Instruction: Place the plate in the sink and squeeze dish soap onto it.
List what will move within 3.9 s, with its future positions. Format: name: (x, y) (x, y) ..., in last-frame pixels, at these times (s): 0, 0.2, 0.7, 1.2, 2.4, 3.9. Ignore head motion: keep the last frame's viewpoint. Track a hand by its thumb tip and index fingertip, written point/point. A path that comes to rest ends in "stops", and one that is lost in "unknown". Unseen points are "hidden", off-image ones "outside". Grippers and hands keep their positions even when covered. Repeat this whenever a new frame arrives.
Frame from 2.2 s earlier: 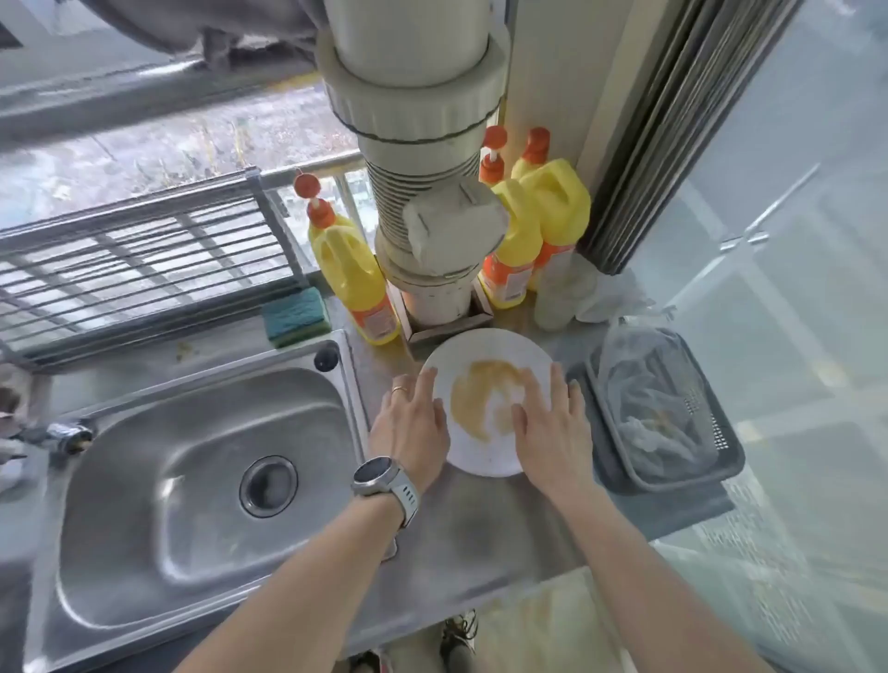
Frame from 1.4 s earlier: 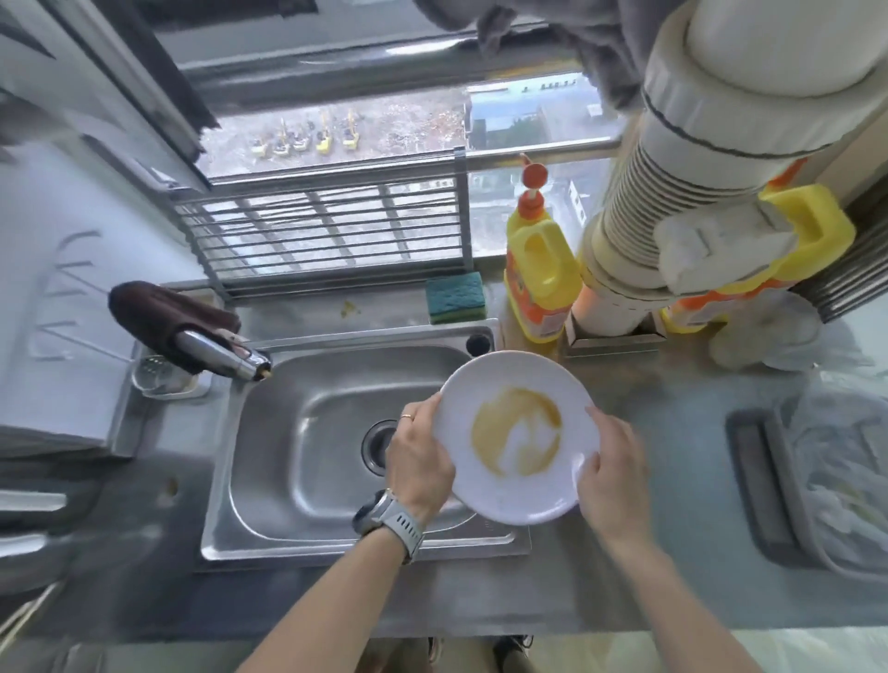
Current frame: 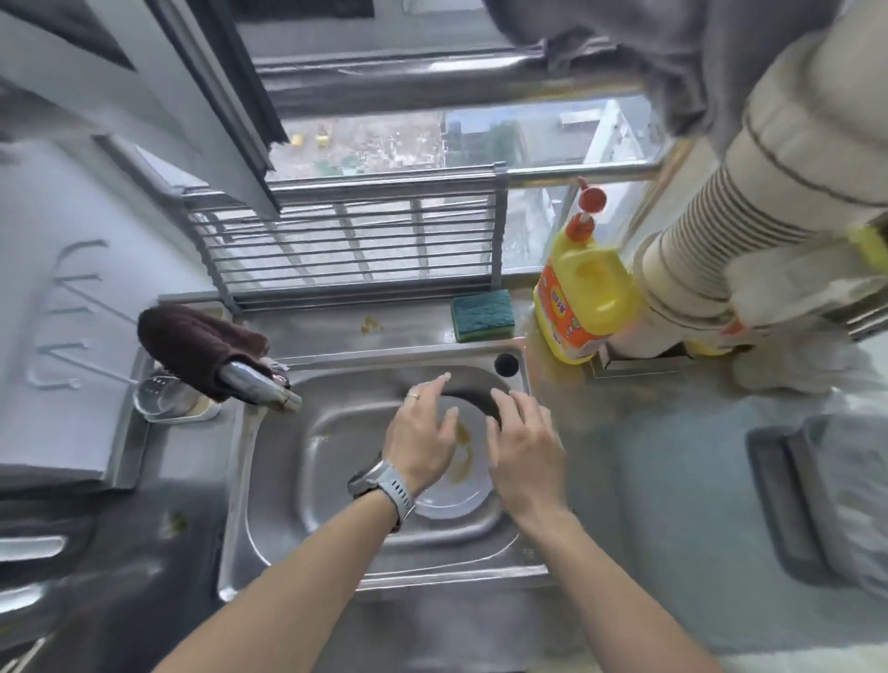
yellow dish soap pump bottle: (583, 294) (583, 294) (587, 291) (391, 439) (345, 504) (571, 423)
left hand: (452, 408)/(445, 375) (541, 340)/(538, 320) (619, 285)/(604, 283) (357, 435)/(360, 429) (315, 507)/(337, 475) (630, 511)/(654, 450)
right hand: (491, 421)/(495, 393) (574, 341)/(583, 314) (615, 313)/(618, 281) (412, 406)/(429, 407) (352, 476)/(354, 481) (586, 455)/(587, 397)

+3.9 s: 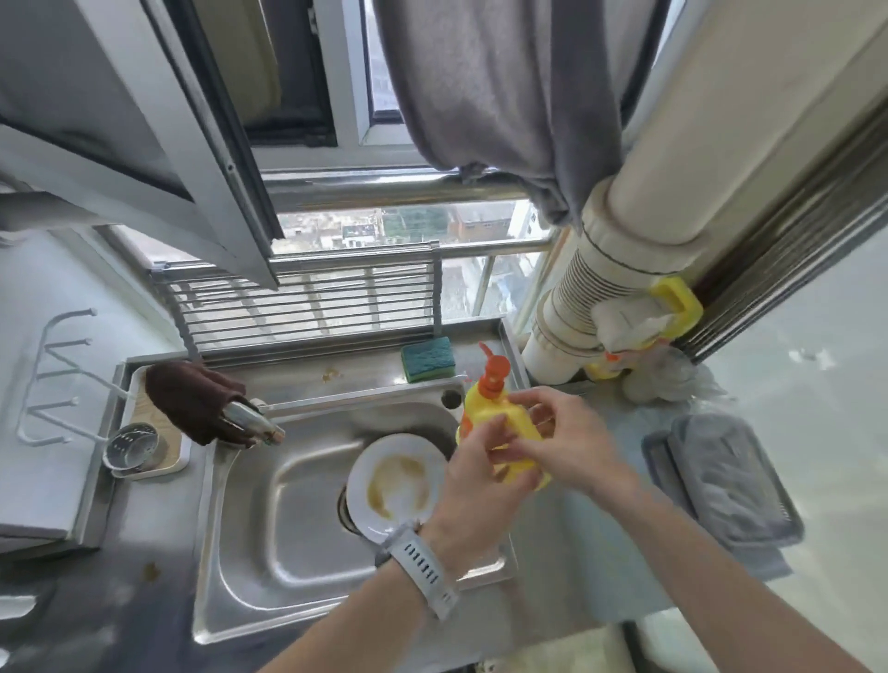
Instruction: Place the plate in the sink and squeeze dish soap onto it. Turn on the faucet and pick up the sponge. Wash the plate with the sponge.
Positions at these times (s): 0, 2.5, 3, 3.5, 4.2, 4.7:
yellow dish soap pump bottle: (499, 430) (566, 426) (566, 426) (566, 426) (566, 426) hidden
green scouring sponge: (427, 359) (427, 359) (427, 359) (427, 359) (414, 425) (406, 492)
left hand: (536, 476)/(542, 427) (243, 452)/(240, 462) (258, 451)/(264, 450) (304, 473)/(315, 479) (364, 520)/(363, 530) (356, 517)/(351, 506)
right hand: (507, 445)/(506, 406) (249, 443)/(253, 454) unknown

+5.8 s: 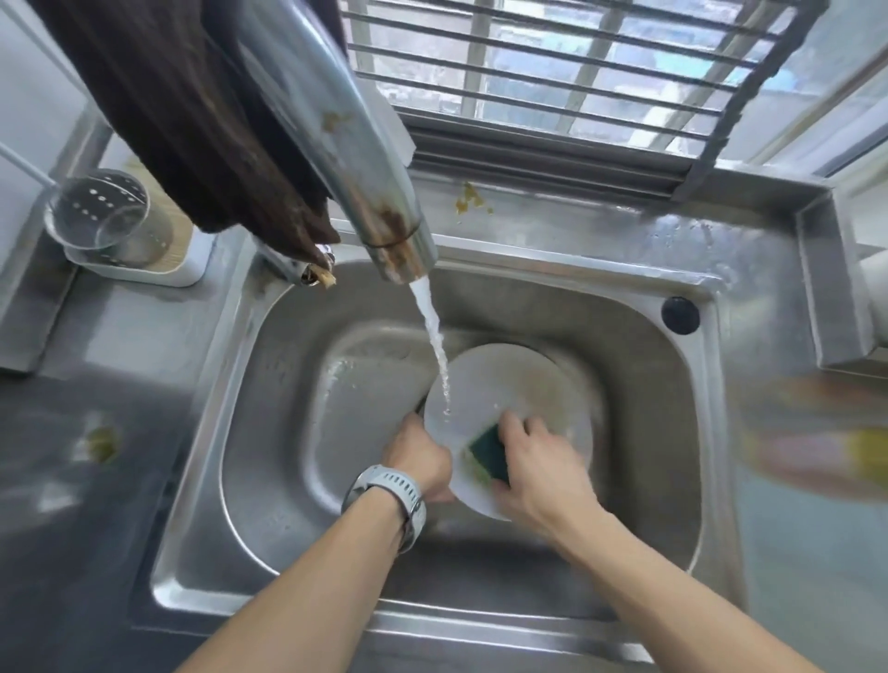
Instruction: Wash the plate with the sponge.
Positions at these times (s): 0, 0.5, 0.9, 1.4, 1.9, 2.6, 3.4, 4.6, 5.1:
white round plate: (506, 423) (490, 440) (483, 435) (483, 441) (485, 430) (475, 430) (512, 443) (474, 432) (529, 433)
green scouring sponge: (487, 454) (469, 388) (485, 384) (505, 429) (458, 469) (500, 385) (426, 399) (477, 454) (408, 402)
left hand: (442, 449)/(433, 435) (432, 459)/(438, 443) (418, 452)/(421, 437) (413, 459)/(415, 444) (423, 459)/(421, 442) (425, 426)/(419, 428) (384, 379)/(412, 387) (376, 387)/(399, 391) (379, 390)/(434, 404)
right hand: (491, 466)/(508, 424) (470, 409)/(484, 377) (491, 409)/(503, 374) (516, 443)/(522, 400) (458, 473)/(464, 426) (497, 397)/(511, 363) (422, 416)/(432, 385) (475, 480)/(477, 431) (399, 409)/(409, 372)

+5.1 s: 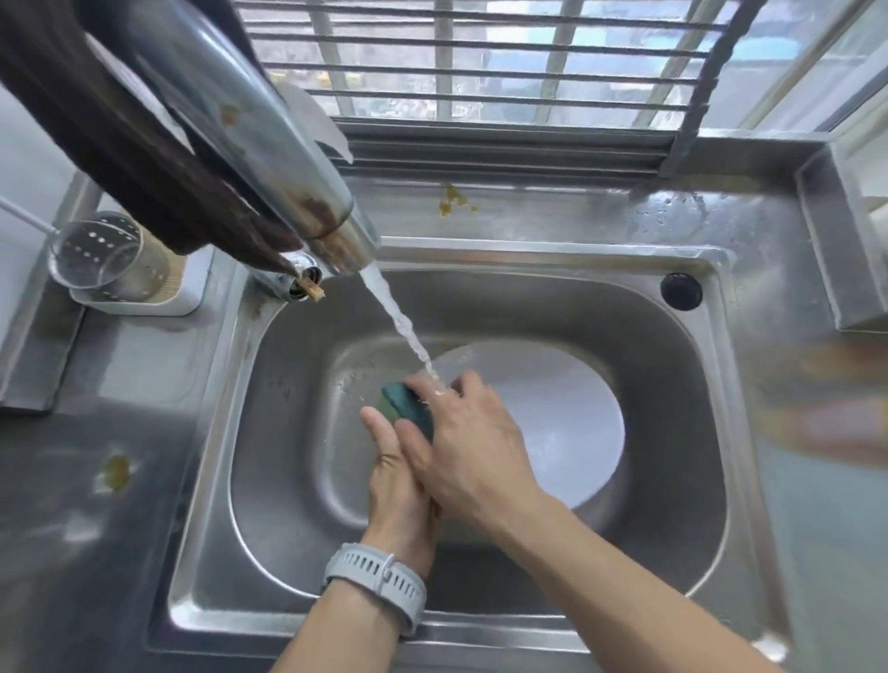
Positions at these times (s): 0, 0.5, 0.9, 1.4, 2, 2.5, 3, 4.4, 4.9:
white round plate: (530, 426) (482, 429) (484, 454) (482, 443) (495, 416) (469, 417) (502, 401) (475, 459) (459, 482)
green scouring sponge: (408, 407) (520, 381) (443, 379) (464, 345) (449, 343) (549, 437) (575, 398) (469, 349) (424, 366)
left hand: (377, 397)/(438, 408) (427, 418)/(426, 405) (370, 402)/(401, 409) (369, 384)/(392, 398) (390, 383)/(409, 388) (400, 390)/(401, 384) (444, 420)/(479, 367) (398, 387)/(426, 415) (384, 390)/(415, 422)
right hand: (400, 414)/(408, 377) (517, 394)/(523, 355) (441, 393)/(438, 356) (468, 358)/(465, 316) (448, 358)/(454, 315) (541, 463)/(542, 402) (569, 317)/(547, 352) (463, 354)/(470, 318) (414, 381)/(416, 348)

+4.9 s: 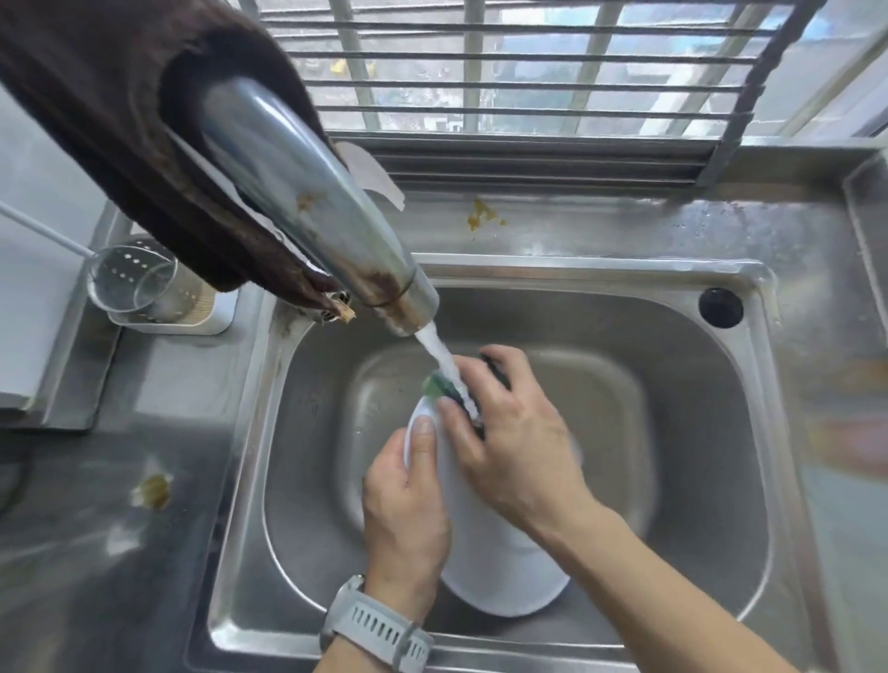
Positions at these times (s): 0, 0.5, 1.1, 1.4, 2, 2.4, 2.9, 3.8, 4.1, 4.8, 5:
white round plate: (493, 506) (463, 437) (485, 457) (489, 425) (472, 420) (521, 422) (498, 437) (504, 459) (495, 472) (476, 429) (471, 444)
green scouring sponge: (455, 387) (533, 439) (478, 341) (415, 426) (545, 391) (596, 447) (617, 500) (445, 451) (511, 369) (600, 493) (594, 398)
left hand: (415, 412)/(446, 443) (377, 406)/(409, 402) (417, 418)/(448, 407) (374, 405)/(439, 391) (408, 406)/(437, 401) (512, 494)/(534, 453) (429, 436)/(414, 425) (392, 414)/(436, 426) (393, 424)/(431, 426) (377, 392)/(403, 393) (398, 412)/(401, 411)
right hand: (445, 402)/(446, 367) (527, 441)/(539, 405) (471, 340)/(480, 310) (393, 448)/(395, 393) (534, 367)/(545, 349) (589, 355)/(539, 374) (591, 479)/(543, 419) (435, 474)/(434, 414) (506, 390)/(506, 345) (601, 535)/(581, 473) (595, 417)/(600, 385)

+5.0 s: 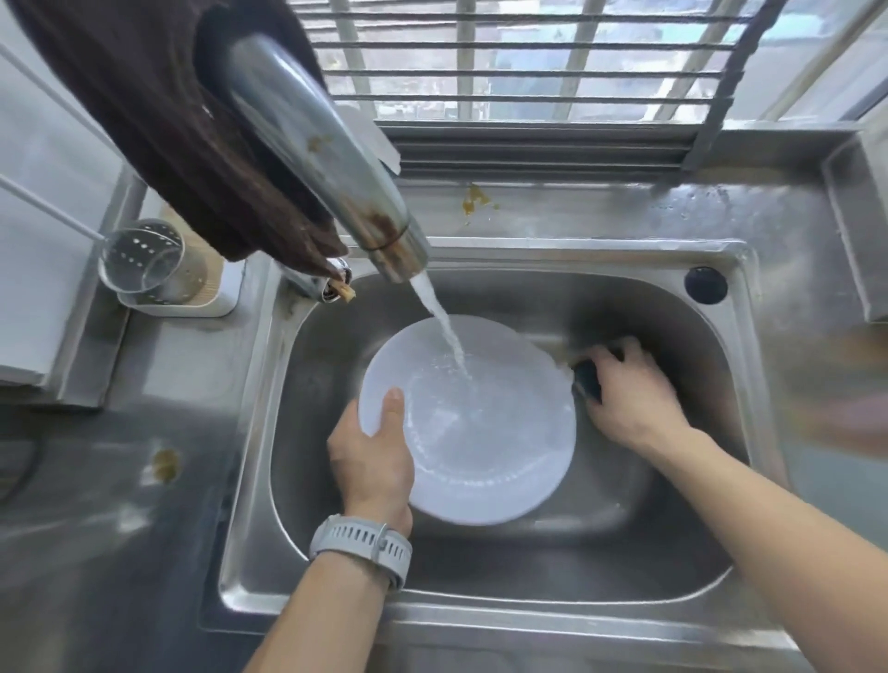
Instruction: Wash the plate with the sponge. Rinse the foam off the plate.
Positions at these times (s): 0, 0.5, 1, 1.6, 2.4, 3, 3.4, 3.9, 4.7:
white round plate: (468, 419) (495, 423) (500, 426) (467, 416) (465, 399) (504, 374) (545, 420) (426, 412) (488, 437)
green scouring sponge: (587, 377) (593, 383) (601, 390) stops
left hand: (397, 389)/(400, 388) (389, 371)/(423, 396) (385, 372)/(421, 389) (360, 364)/(395, 391) (382, 353)/(384, 365) (428, 362)/(405, 377) (440, 385)/(449, 403) (366, 382)/(337, 398) (493, 406)/(483, 348)
right hand: (588, 396)/(593, 366) (544, 408)/(558, 361) (456, 471)/(454, 400) (495, 384)/(497, 327) (530, 373)/(523, 374) (596, 345)/(568, 359) (624, 397)/(609, 390) (487, 358)/(484, 370) (577, 385)/(559, 431)

